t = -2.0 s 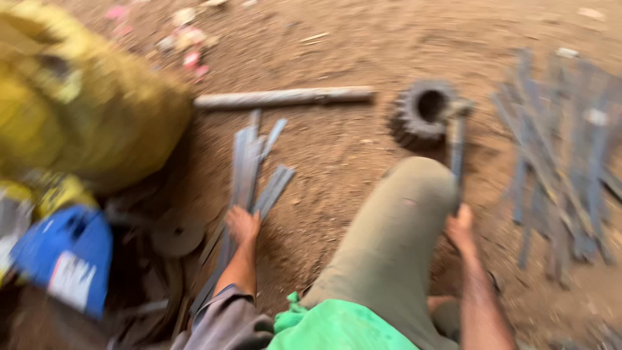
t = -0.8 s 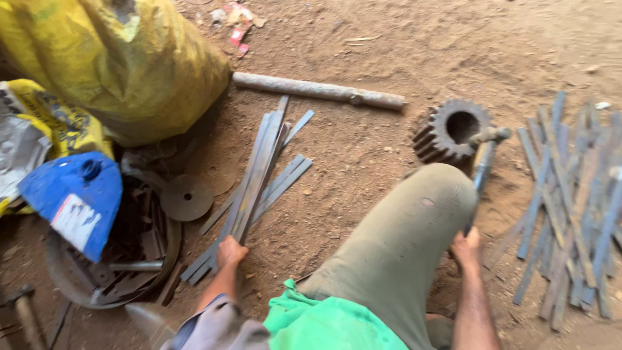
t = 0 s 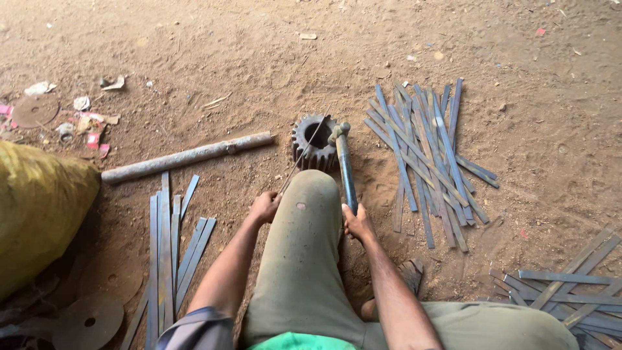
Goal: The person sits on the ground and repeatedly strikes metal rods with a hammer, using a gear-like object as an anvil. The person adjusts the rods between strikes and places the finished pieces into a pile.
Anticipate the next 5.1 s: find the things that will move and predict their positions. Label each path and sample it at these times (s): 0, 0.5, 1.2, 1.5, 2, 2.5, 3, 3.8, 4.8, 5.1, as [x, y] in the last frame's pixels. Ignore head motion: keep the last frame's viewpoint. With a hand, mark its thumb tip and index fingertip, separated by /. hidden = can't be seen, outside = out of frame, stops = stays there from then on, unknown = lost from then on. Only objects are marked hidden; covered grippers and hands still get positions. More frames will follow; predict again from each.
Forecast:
ball-peen hammer with dark handle: [345, 167] [346, 166] [350, 177] [344, 174] [349, 146] [350, 114] [350, 158] [351, 164] [349, 166] [346, 140]
flat rusty metal strip: [302, 157] [297, 164] [332, 116] [315, 147] [309, 160] [304, 174] [303, 178] [317, 120] [318, 140] [310, 147]
left hand: [281, 197]/[277, 199] [280, 215]/[276, 212] [327, 123]/[334, 131] [299, 187]/[300, 194] [286, 221]/[294, 230] [279, 238]/[286, 243] [277, 237]/[279, 237] [307, 148]/[306, 156] [309, 159]/[314, 172] [294, 203]/[297, 212]
right hand: [344, 204]/[348, 211] [343, 204]/[347, 211] [339, 212]/[346, 216] [340, 209]/[348, 213] [334, 183]/[347, 177] [338, 172]/[343, 166] [346, 197]/[347, 197] [351, 200]/[350, 199] [349, 201]/[348, 208] [348, 184]/[347, 195]

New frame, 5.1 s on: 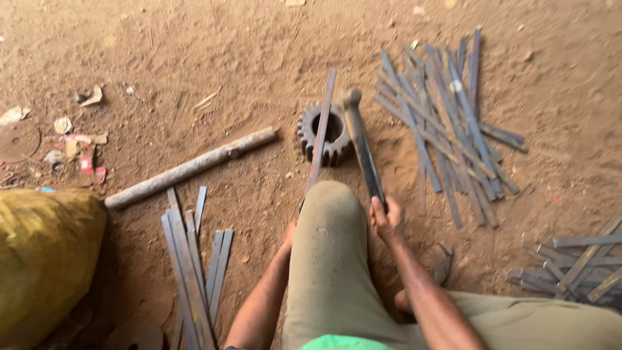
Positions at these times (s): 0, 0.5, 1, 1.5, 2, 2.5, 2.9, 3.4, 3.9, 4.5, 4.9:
ball-peen hammer with dark handle: [363, 148] [347, 146] [362, 150] [364, 173] [372, 168] [366, 173] [362, 158] [350, 146] [353, 158] [394, 189] [395, 194]
flat rusty metal strip: [318, 151] [317, 190] [317, 187] [329, 142] [345, 109] [331, 126] [326, 154] [321, 179] [321, 185] [330, 148] outside
left hand: [313, 216]/[317, 222] [310, 269]/[316, 275] [301, 274]/[305, 280] [322, 166]/[332, 170] [342, 114]/[357, 124] [328, 148]/[338, 150] [308, 212]/[309, 221] [303, 249]/[306, 252] [304, 279]/[304, 274] [318, 187]/[308, 193] [331, 83]/[344, 92]
right hand: [374, 198]/[373, 207] [361, 200]/[359, 206] [368, 198]/[364, 203] [374, 210]/[371, 211] [380, 205]/[372, 215] [368, 212]/[372, 215] [369, 208]/[368, 209] [364, 194]/[363, 198] [370, 200]/[367, 202] [383, 219]/[391, 222] [389, 225]/[395, 230]

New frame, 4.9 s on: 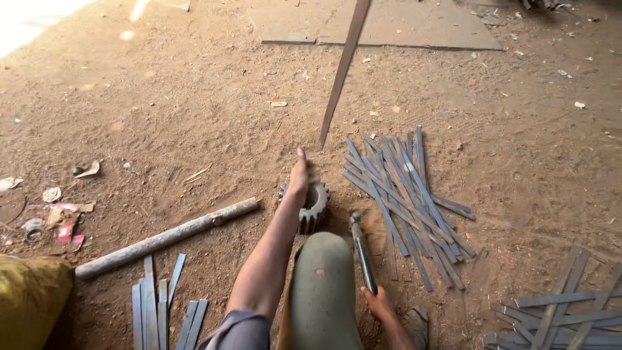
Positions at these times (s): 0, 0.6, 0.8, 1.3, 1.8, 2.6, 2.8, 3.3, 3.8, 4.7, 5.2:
ball-peen hammer with dark handle: [363, 253] [358, 250] [357, 257] [357, 264] [353, 218] [383, 214] [362, 251] [368, 263] [361, 214] [484, 164] [323, 215]
flat rusty metal strip: [345, 63] [312, 187] [316, 188] [322, 182] [292, 224] [305, 207] [307, 198] [311, 176] [297, 206] [285, 242] [300, 238]
left hand: [303, 154]/[314, 162] [307, 205]/[315, 208] [316, 200]/[325, 200] [322, 192]/[327, 192] [274, 259]/[271, 255] [287, 256]/[286, 265] [303, 234]/[308, 238] [308, 181]/[315, 185] [281, 255]/[275, 274] [263, 333]/[261, 339] [267, 339]/[259, 344]
right hand: [358, 284]/[365, 289] [353, 282]/[362, 287] [350, 283]/[360, 286] [348, 282]/[351, 283] [345, 244]/[348, 246] [364, 246]/[370, 256] [359, 276]/[364, 278] [359, 283]/[360, 291] [351, 255]/[356, 257] [395, 201]/[405, 192] [324, 266]/[331, 268]

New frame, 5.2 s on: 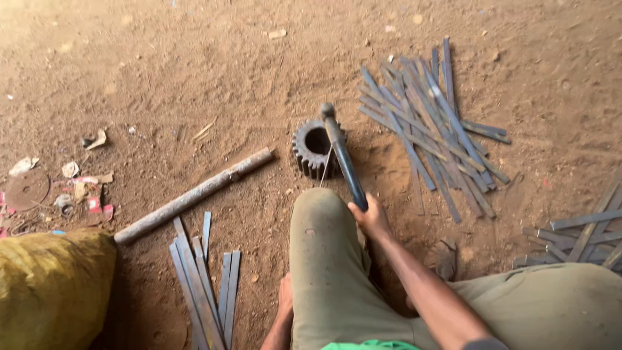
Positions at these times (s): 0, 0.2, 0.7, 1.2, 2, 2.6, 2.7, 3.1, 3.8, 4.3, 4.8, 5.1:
ball-peen hammer with dark handle: [342, 156] [352, 144] [441, 68] [313, 149] [396, 199] [396, 206] [395, 205] [388, 133] [383, 151] [402, 198] [404, 197] [399, 196]
flat rusty metal strip: [322, 182] [317, 184] [284, 204] [286, 200] [319, 119] [310, 124] [310, 124] [310, 130] [306, 159] [314, 154] [319, 154] [312, 159]
left hand: [304, 276]/[297, 280] [293, 273]/[293, 274] [281, 273]/[278, 286] [285, 276]/[283, 285] [314, 122]/[333, 137] [308, 124]/[328, 139] [311, 130]/[326, 141] [302, 182]/[302, 187] [302, 210]/[297, 213] [316, 208]/[313, 213] [318, 227]/[313, 232] [307, 250]/[301, 255]
right hand: [349, 206]/[356, 206] [355, 204]/[359, 202] [364, 164]/[377, 139] [326, 182]/[334, 183] [388, 218]/[389, 224] [382, 223]/[386, 227] [380, 223]/[382, 227] [374, 187]/[381, 183] [367, 205]/[381, 200] [383, 227]/[404, 216] [380, 220]/[388, 222] [375, 209]/[378, 213]

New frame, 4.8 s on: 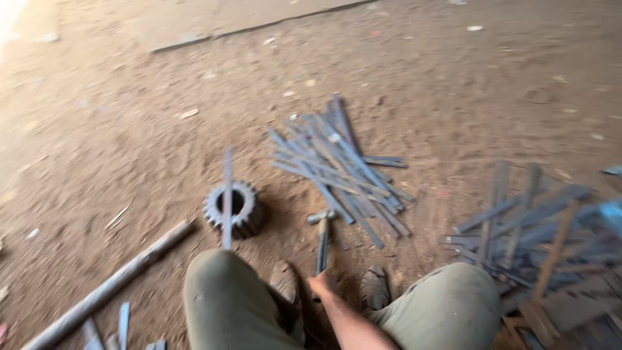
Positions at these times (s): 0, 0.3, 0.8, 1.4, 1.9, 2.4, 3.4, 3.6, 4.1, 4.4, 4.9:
ball-peen hammer with dark handle: [322, 248] [314, 248] [300, 239] [295, 256] [292, 244] [272, 228] [290, 185] [245, 214] [307, 252] stops
flat rusty metal strip: [227, 224] [220, 230] [218, 239] [223, 232] [226, 221] [210, 174] [215, 247] [221, 247] [208, 239] [215, 195] [216, 199]
left hand: [237, 300]/[235, 307] [227, 329]/[224, 336] outside [215, 280]/[214, 287] [225, 229]/[233, 232] [206, 177]/[218, 176] outside outside [203, 304]/[194, 313] [214, 213]/[227, 212] [213, 219]/[224, 220]
right hand: [302, 277]/[312, 277] [293, 267]/[298, 270] [294, 257]/[295, 259] [305, 272]/[307, 255] [295, 229]/[304, 220] [273, 219]/[281, 202] [263, 210]/[255, 185] [236, 247]/[250, 246] [301, 288]/[310, 290] [300, 280]/[309, 284] [299, 279]/[304, 282]

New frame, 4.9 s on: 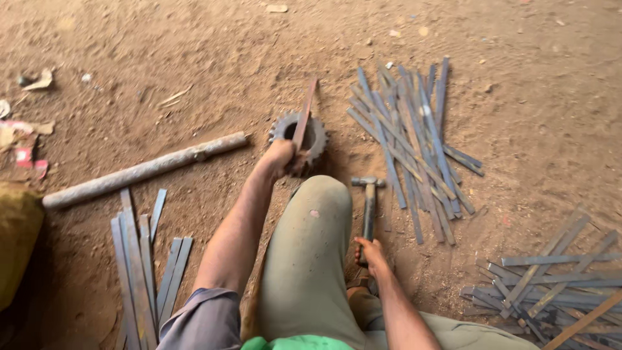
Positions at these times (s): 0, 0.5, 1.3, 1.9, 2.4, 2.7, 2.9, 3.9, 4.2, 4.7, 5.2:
ball-peen hammer with dark handle: [369, 216] [497, 215] [373, 222] [370, 223] [367, 174] [479, 233] [341, 162] [368, 219] [363, 209] [466, 213] [394, 121]
flat rusty metal strip: [302, 124] [291, 152] [304, 141] [326, 118] [305, 123] [308, 125] [310, 120] [317, 110] [300, 134] [290, 146] [288, 158]
left hand: [295, 147]/[304, 152] [276, 220]/[263, 215] [275, 194]/[276, 206] [323, 125]/[332, 130] [280, 176]/[279, 177] [279, 179]/[277, 180] [284, 181]/[279, 182] [315, 119]/[330, 128] [286, 177]/[290, 184] [282, 227]/[286, 230] [288, 242]/[291, 248]
right hand: [354, 238]/[356, 240] [423, 186]/[434, 173] [361, 245]/[364, 250] [358, 241]/[359, 250] [355, 221]/[364, 219] [406, 181]/[420, 167] [344, 200]/[353, 182] [357, 239]/[360, 242] [351, 228]/[356, 229] [412, 177]/[428, 163] [356, 200]/[372, 185]

